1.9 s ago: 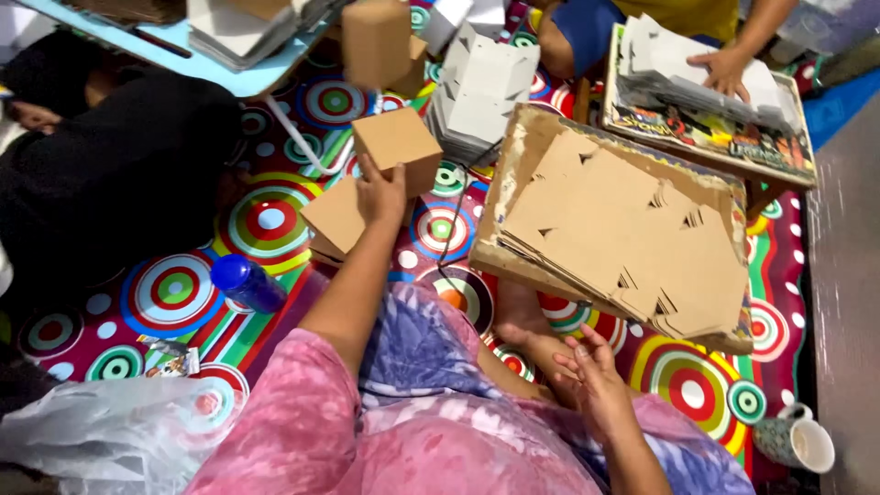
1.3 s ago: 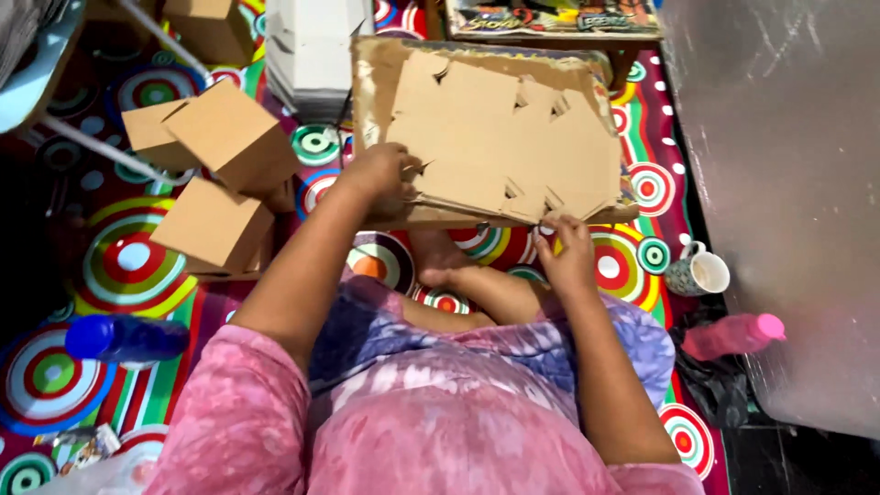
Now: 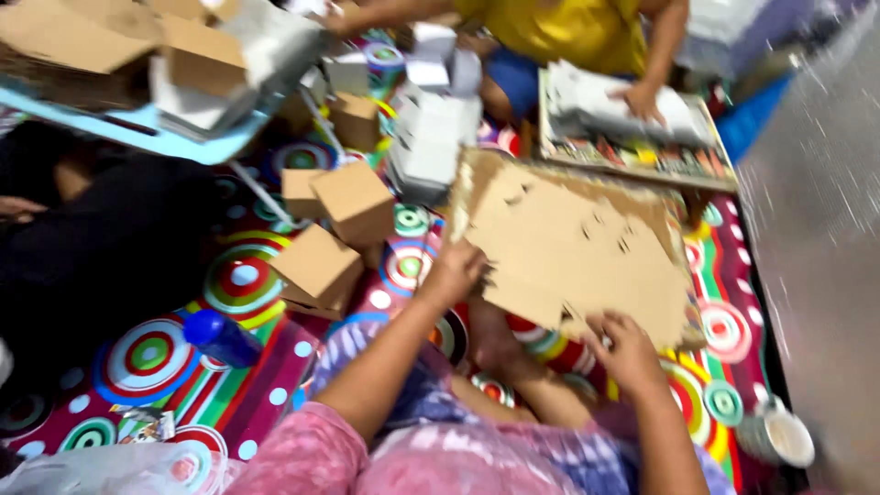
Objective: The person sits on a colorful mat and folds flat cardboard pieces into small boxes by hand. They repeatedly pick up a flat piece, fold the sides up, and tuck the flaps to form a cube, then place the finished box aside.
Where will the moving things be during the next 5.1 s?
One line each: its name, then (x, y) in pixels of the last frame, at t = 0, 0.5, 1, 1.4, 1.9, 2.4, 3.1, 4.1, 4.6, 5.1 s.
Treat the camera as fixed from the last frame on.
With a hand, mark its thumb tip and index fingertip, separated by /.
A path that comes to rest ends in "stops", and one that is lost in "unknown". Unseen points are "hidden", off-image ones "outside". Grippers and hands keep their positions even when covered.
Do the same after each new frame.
brown die-cut cardboard box blank: (575, 257) (577, 261) (584, 277) (566, 258) (571, 264) (572, 259) (565, 250) stops
left hand: (486, 261)/(486, 258) (479, 277)/(482, 271) (504, 290)/(517, 275) (516, 284)/(507, 283) (510, 273)/(510, 272) (517, 265)/(511, 264) (518, 271)/(513, 276) (516, 272)/(516, 282) (518, 276)/(516, 286) (517, 282)/(509, 291)
right hand: (585, 338)/(595, 327) (599, 331)/(595, 311) (633, 306)/(621, 297) (616, 301)/(616, 302) (605, 301)/(605, 298) (606, 276)/(599, 275) (597, 280)/(598, 276) (590, 278)/(590, 271) (573, 276)/(572, 273) (595, 281)/(593, 270)

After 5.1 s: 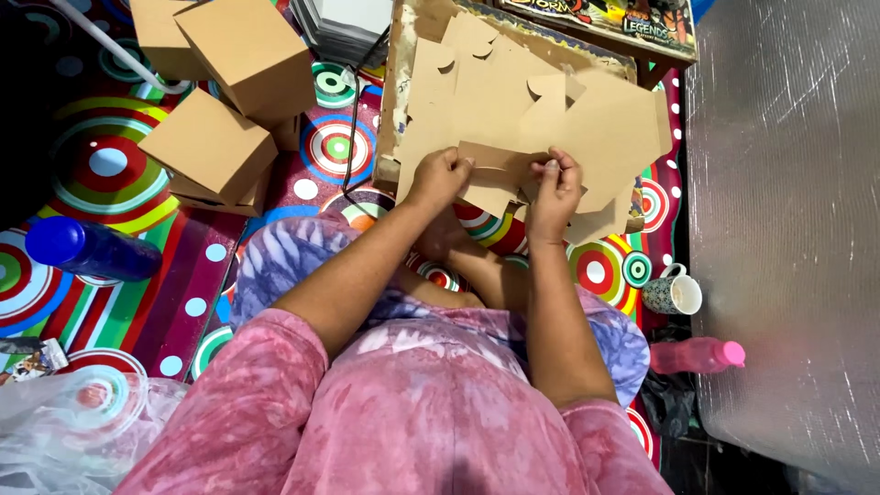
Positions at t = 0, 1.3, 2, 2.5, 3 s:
brown die-cut cardboard box blank: (523, 127) (513, 109) (520, 111) stops
left hand: (468, 164)/(458, 175) (473, 157)/(474, 129) (446, 159)/(440, 153) (461, 152)/(455, 148) (474, 164)/(478, 158)
right hand: (557, 163)/(555, 150) (522, 176)/(518, 153) (520, 168)/(520, 163) (513, 174)/(511, 169) (504, 193)/(507, 157)

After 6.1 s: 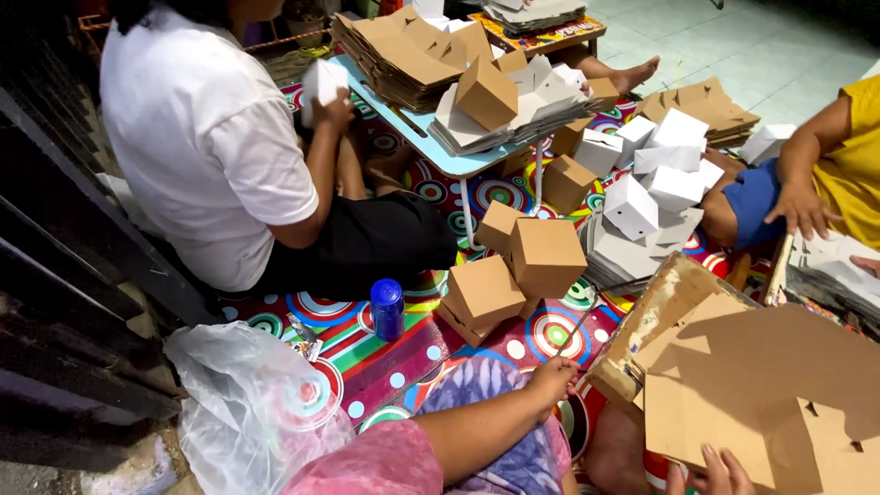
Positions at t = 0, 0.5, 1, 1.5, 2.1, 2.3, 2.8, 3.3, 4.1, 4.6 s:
brown die-cut cardboard box blank: (749, 406) (778, 399) (733, 423) (720, 393) (715, 389) (723, 396) (731, 393) (736, 398) (723, 393) (739, 384)
left hand: (569, 370)/(579, 368) (564, 373)/(567, 358) (662, 461)/(697, 468) (660, 453)/(656, 437) (683, 430)/(682, 432) (694, 422)/(702, 421) (693, 433)/(718, 445) (697, 419)/(720, 396) (702, 421)/(716, 407) (640, 386)/(673, 386)
right hand: (675, 464)/(710, 451) (730, 480)/(761, 471) outside outside outside outside (755, 491)/(761, 463) (743, 476)/(749, 443) (699, 459)/(714, 439) (717, 456)/(713, 442)

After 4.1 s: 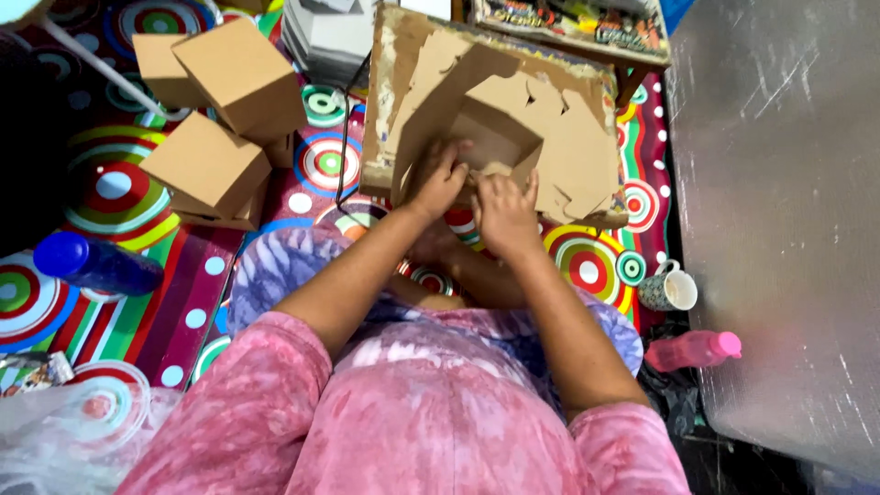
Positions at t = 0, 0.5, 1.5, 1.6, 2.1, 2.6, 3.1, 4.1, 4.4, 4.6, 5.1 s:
brown die-cut cardboard box blank: (467, 131) (471, 115) (476, 120) (475, 117) (474, 119) (486, 119) (441, 123) (485, 130) (482, 120) (475, 116) (475, 102)
left hand: (464, 166)/(469, 146) (400, 171)/(423, 152) (457, 176)/(472, 148) (457, 174)/(474, 146) (456, 170)/(457, 163) (464, 181)/(466, 142) (423, 184)/(379, 145) (248, 90)/(206, 37) (304, 113)/(267, 64) (362, 187)/(354, 158) (373, 210)/(370, 189)
right hand: (472, 199)/(477, 175) (482, 188)/(476, 178) (476, 189)/(475, 183) (477, 190)/(475, 183) (479, 183)/(476, 179) (471, 187)/(476, 185) (439, 194)/(440, 182) (494, 192)/(497, 172) (508, 177)/(510, 161) (515, 160)/(513, 147) (457, 170)/(455, 128)

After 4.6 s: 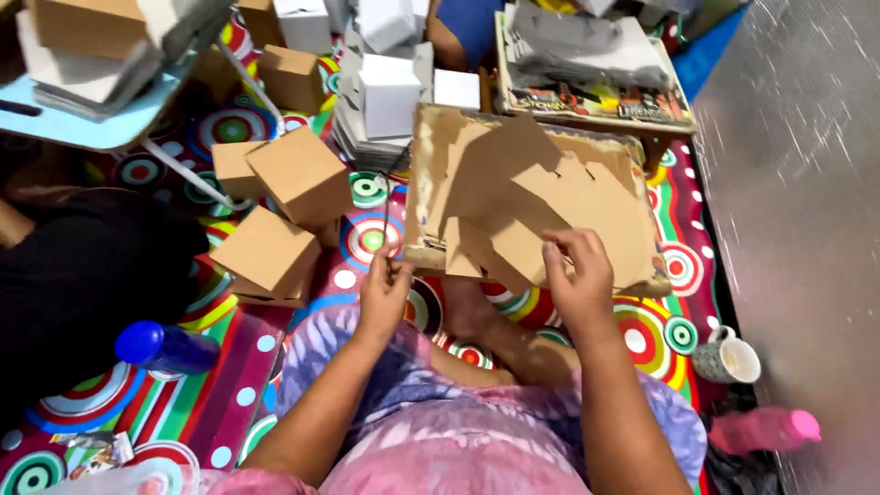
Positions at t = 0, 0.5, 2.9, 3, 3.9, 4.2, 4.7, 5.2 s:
brown die-cut cardboard box blank: (506, 209) (505, 195) hidden hidden (522, 215) (529, 233) (528, 210) (523, 221)
left hand: (402, 271)/(394, 244) (410, 286)/(408, 267) (459, 328)/(472, 317) (457, 322)/(466, 314) (500, 316)/(466, 251) (523, 308)/(486, 229) (501, 287)/(486, 237) (491, 288)/(487, 261)
right hand: (547, 247)/(544, 236) (491, 256)/(488, 218) unknown

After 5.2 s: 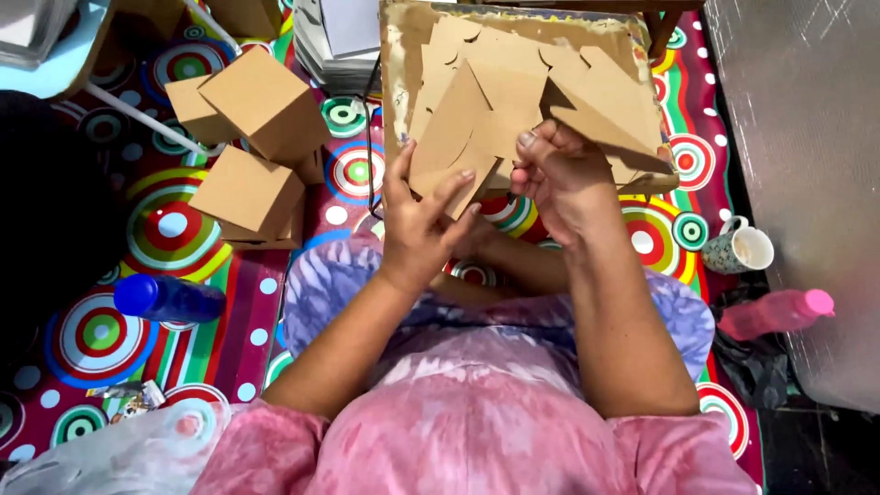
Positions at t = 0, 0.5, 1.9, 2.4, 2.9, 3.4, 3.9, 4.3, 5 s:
brown die-cut cardboard box blank: (502, 124) (503, 138) (502, 142) (482, 134) (445, 134) (476, 156) (464, 158) (431, 229) (460, 299)
left hand: (475, 201)/(467, 171) (462, 206)/(457, 179) (489, 230)/(453, 172) (414, 180)/(403, 161) (383, 175)/(400, 184) (398, 189)/(404, 192) (407, 181)/(404, 184) (368, 181)/(386, 197) (435, 281)/(441, 248)
right hand: (524, 136)/(524, 145) (552, 133)/(558, 118) (500, 158)/(509, 162) (531, 174)/(528, 153) (586, 140)/(585, 118) (559, 153)/(577, 141) (532, 184)/(544, 140) (495, 244)/(498, 196) (489, 300)/(496, 283)

